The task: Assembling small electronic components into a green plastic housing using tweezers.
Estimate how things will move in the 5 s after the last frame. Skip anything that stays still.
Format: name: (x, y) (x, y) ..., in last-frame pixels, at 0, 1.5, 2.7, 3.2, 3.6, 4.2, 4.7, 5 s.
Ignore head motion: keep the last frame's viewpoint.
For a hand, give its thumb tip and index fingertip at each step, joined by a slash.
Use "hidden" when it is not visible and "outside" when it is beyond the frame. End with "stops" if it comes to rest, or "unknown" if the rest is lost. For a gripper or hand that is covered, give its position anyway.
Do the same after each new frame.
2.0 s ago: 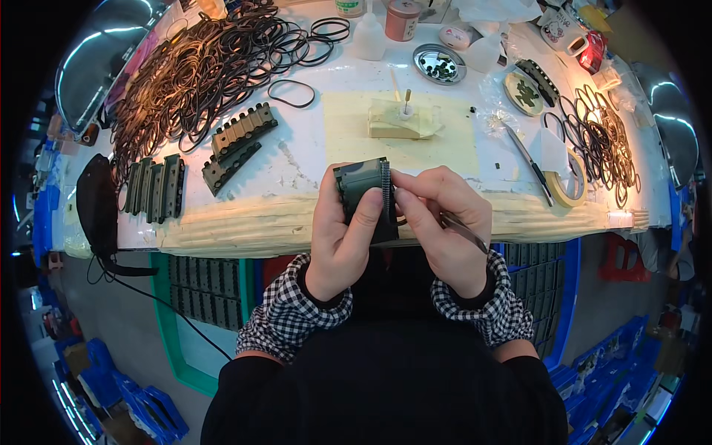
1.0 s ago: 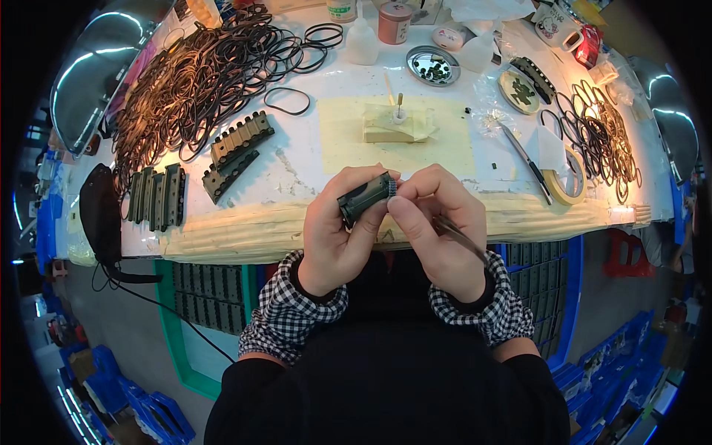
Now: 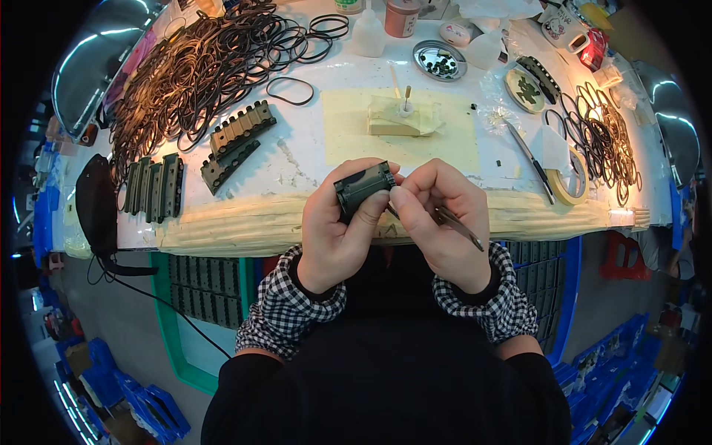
green camouflage model tank hull: (364, 188) (371, 195) (348, 203) (350, 200) (343, 195) (351, 199) (349, 203) (353, 205)
metal tweezers: (451, 221) (453, 214) (379, 304) (407, 276) (399, 264) (400, 268) (386, 270) (383, 276)
black rubber track loop: (394, 202) (395, 204) (335, 217) (351, 216) (340, 208) (352, 221) stops
left hand: (384, 193)/(384, 167) (391, 195)/(390, 172) (320, 174)/(353, 178) (318, 177)/(334, 169) (320, 175)/(340, 177) (332, 186)/(347, 183) (334, 181)/(348, 184) (335, 177)/(350, 188)
right hand: (395, 196)/(406, 203) (399, 193)/(405, 196) (347, 246)/(352, 237) (383, 212)/(386, 190) (387, 212)/(395, 208) (373, 204)/(373, 179) (378, 215)/(369, 183) (379, 222)/(370, 184)

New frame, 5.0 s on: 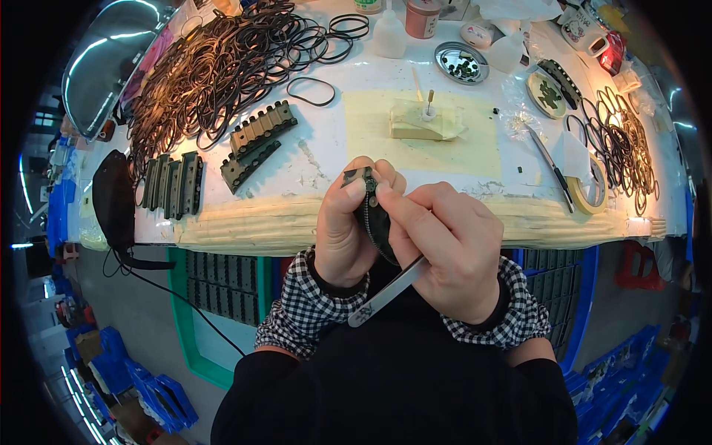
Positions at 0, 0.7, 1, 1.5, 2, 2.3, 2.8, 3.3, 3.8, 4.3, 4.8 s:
green camouflage model tank hull: (374, 209) (380, 220) (382, 222) (379, 220) (384, 220) (383, 215) (375, 215) (381, 219) (382, 222) (389, 226) (369, 198)
metal tweezers: (402, 283) (469, 240) (463, 238) (457, 233) (462, 226) (463, 221) (452, 231) (453, 232) (454, 243) (460, 231) (428, 293)
black rubber track loop: (369, 225) (377, 245) (379, 248) (376, 247) (381, 246) (378, 237) (368, 237) (374, 243) (381, 249) (383, 251) (360, 210)
left hand: (356, 181)/(371, 192) (341, 192)/(358, 189) (346, 199)/(365, 190) (342, 199)/(361, 189) (352, 204)/(366, 190) (358, 200)/(368, 186) (344, 197)/(362, 188) (347, 198)/(362, 188) (357, 205)/(367, 193) (359, 196)/(371, 189) (343, 160)/(360, 160)
right hand: (400, 227)/(392, 190) (408, 249)/(418, 202) (400, 240)/(404, 201) (395, 232)/(400, 195) (403, 220)/(404, 203) (408, 213)/(408, 203) (398, 223)/(404, 202) (397, 221)/(406, 201) (396, 228)/(398, 208) (401, 222)/(404, 202) (412, 246)/(398, 232)

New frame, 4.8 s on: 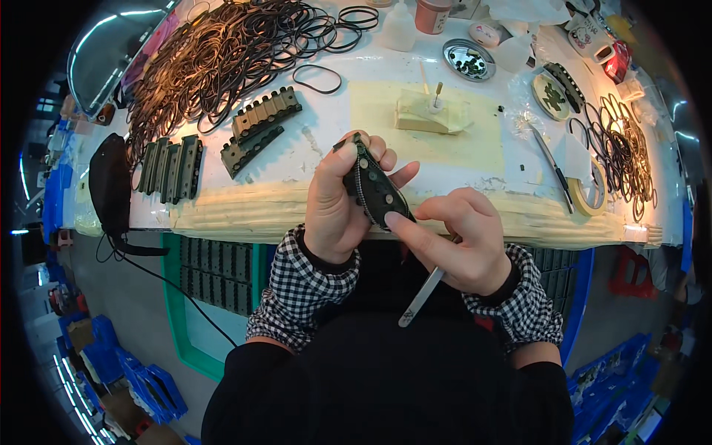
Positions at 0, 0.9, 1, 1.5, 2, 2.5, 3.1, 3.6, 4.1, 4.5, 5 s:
green camouflage model tank hull: (374, 186) (371, 185) (372, 186) (370, 186) (366, 181) (367, 185) (367, 187) (363, 192) (350, 190) (364, 191) (366, 182)
metal tweezers: (429, 285) (437, 275) (434, 276) (433, 279) (436, 256) (415, 264) (421, 273) (430, 266) (457, 249) (466, 212) (467, 220)
black rubber track loop: (364, 198) (382, 191) (383, 192) (379, 191) (371, 187) (368, 191) (367, 192) (367, 200) (383, 197) (393, 182) (397, 192)
left hand: (349, 146)/(366, 148) (344, 143)/(363, 148) (347, 144)/(366, 146) (340, 145)/(359, 141) (336, 143)/(355, 142) (327, 141)/(348, 144) (325, 142)/(348, 144) (325, 171)/(351, 161) (374, 194)/(368, 170) (386, 195)/(379, 173) (389, 186)/(386, 169)
right hand: (413, 237)/(402, 221) (423, 234)/(420, 224) (426, 235)/(420, 223) (412, 236)/(416, 226) (395, 230)/(410, 217) (391, 225)/(412, 208) (386, 239)/(411, 207) (389, 232)/(409, 206) (406, 203)/(415, 192) (400, 192)/(409, 192) (404, 186)/(418, 185)

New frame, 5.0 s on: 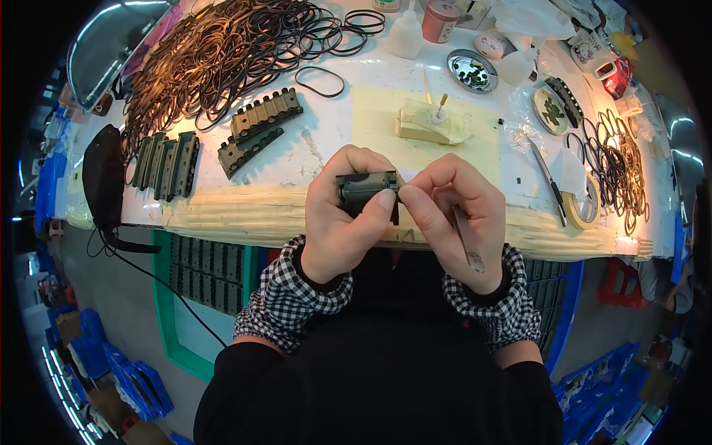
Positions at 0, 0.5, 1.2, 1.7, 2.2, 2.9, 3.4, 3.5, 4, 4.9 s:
green camouflage model tank hull: (366, 190) (380, 212) (380, 206) (383, 203) (401, 194) (402, 204) stops
metal tweezers: (464, 233) (527, 203) (465, 206) (460, 222) (485, 138) (495, 157) (494, 159) (494, 158) (497, 161) (477, 139)
black rubber track loop: (396, 202) (373, 217) (375, 210) (380, 209) (395, 197) (395, 206) stops
thin glue applicator stick: (443, 102) (443, 102) (443, 102) (443, 102) (445, 103) (437, 132) (434, 133) (434, 132) (436, 135) (446, 107)
left hand: (389, 195)/(386, 178) (349, 163)/(374, 171) (350, 165)/(374, 172) (364, 164)/(378, 171) (383, 142)/(401, 150) (380, 148)/(412, 153) (379, 149)/(419, 150) (381, 147)/(418, 153) (381, 149)/(410, 157) (382, 151)/(402, 157)
right hand: (403, 196)/(417, 196) (595, 202)/(471, 168) (416, 202)/(413, 172) (410, 198)/(410, 185) (456, 103)/(463, 90) (465, 113)/(450, 123) (461, 113)/(446, 122) (463, 114)/(449, 122) (466, 117)/(452, 124) (462, 104)/(469, 102)

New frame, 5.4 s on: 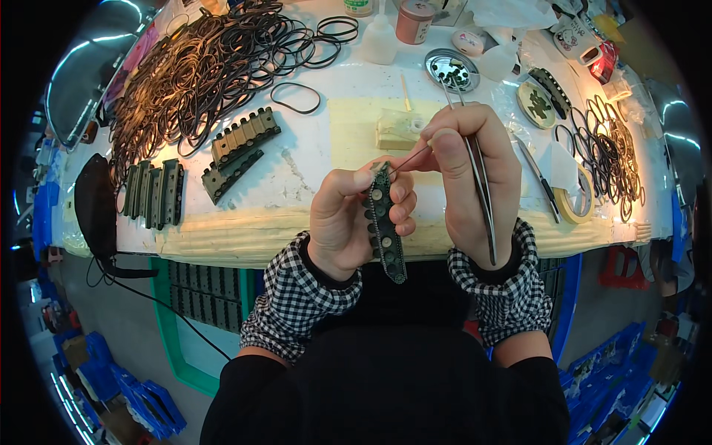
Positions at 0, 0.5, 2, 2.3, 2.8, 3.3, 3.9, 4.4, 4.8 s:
green camouflage model tank hull: (383, 222) (382, 223) (381, 198) (379, 198) (358, 205) (331, 222) (232, 201) (225, 207) (224, 212)
metal tweezers: (475, 169) (471, 169) (483, 188) (503, 183) (452, 149) (442, 196) (224, 143) (189, 89) (185, 70)
black rubber track loop: (376, 226) (375, 226) hidden hidden (372, 217) (329, 228) (230, 207) (224, 216) (222, 219)
thin glue applicator stick: (414, 157) (410, 154) (421, 183) (433, 160) (421, 117) stops
left hand: (355, 167)/(388, 170) (356, 167)/(383, 172) (396, 198)/(387, 179) (393, 197)/(384, 181) (350, 184)/(356, 174) (294, 187)/(320, 180) (180, 197)/(194, 175) (182, 204)/(194, 185) (180, 207)/(192, 186)
right hand: (439, 130)/(431, 133) (431, 131)/(427, 134) (426, 169)/(439, 164) (447, 140)/(456, 141) (423, 119)/(432, 106) (392, 209)/(402, 157) (220, 132)/(227, 119) (203, 78)/(202, 74) (205, 59)/(208, 57)

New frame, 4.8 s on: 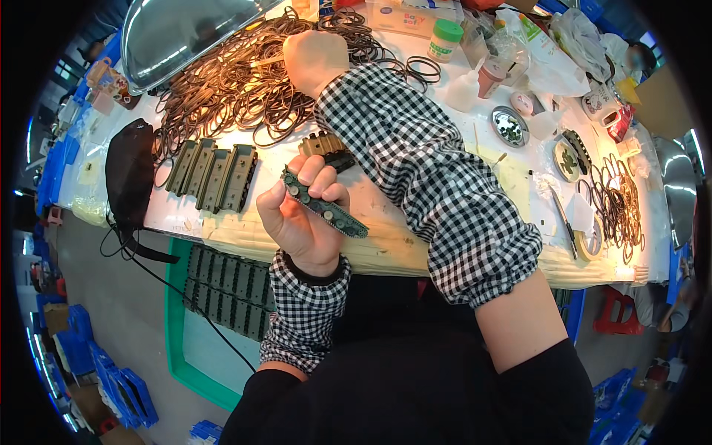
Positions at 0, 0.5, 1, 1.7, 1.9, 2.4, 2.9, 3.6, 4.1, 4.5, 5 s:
green camouflage model tank hull: (323, 205) (324, 203) (324, 202) (327, 197) (333, 197) (393, 249) (425, 252) (437, 249) (421, 253) (424, 246) (430, 247)
metal tweezers: (273, 60) hidden hidden outside (379, 15) (521, 182) (531, 209) (515, 229) (524, 212) (525, 219) (624, 378)
black rubber track loop: (318, 211) (320, 211) (320, 209) (323, 204) (329, 203) (388, 254) (421, 258) (440, 270) (416, 256) (420, 249) (425, 250)
black rubber track loop: hidden hidden hidden hidden hidden (447, 198) (468, 209) (474, 243) (476, 221) (471, 217) (470, 224)
left hand: (276, 188)/(289, 171) (277, 186)/(288, 169) (276, 185)/(288, 168) (281, 176)/(294, 163) (284, 175)/(300, 161) (359, 214)/(381, 211) (405, 228)/(418, 223) (438, 250)/(443, 239) (398, 214)/(419, 220) (407, 205)/(422, 210) (413, 208)/(423, 207)
right hand: (296, 56)/(298, 55) (314, 40)/(322, 39) (345, 12)/(353, 26) (342, 2)/(352, 7) (350, 32)/(358, 29) (469, 181)/(460, 176) (491, 196)/(479, 190) (475, 233)/(466, 232) (506, 198)/(496, 218) (500, 198)/(484, 211) (573, 425)/outside

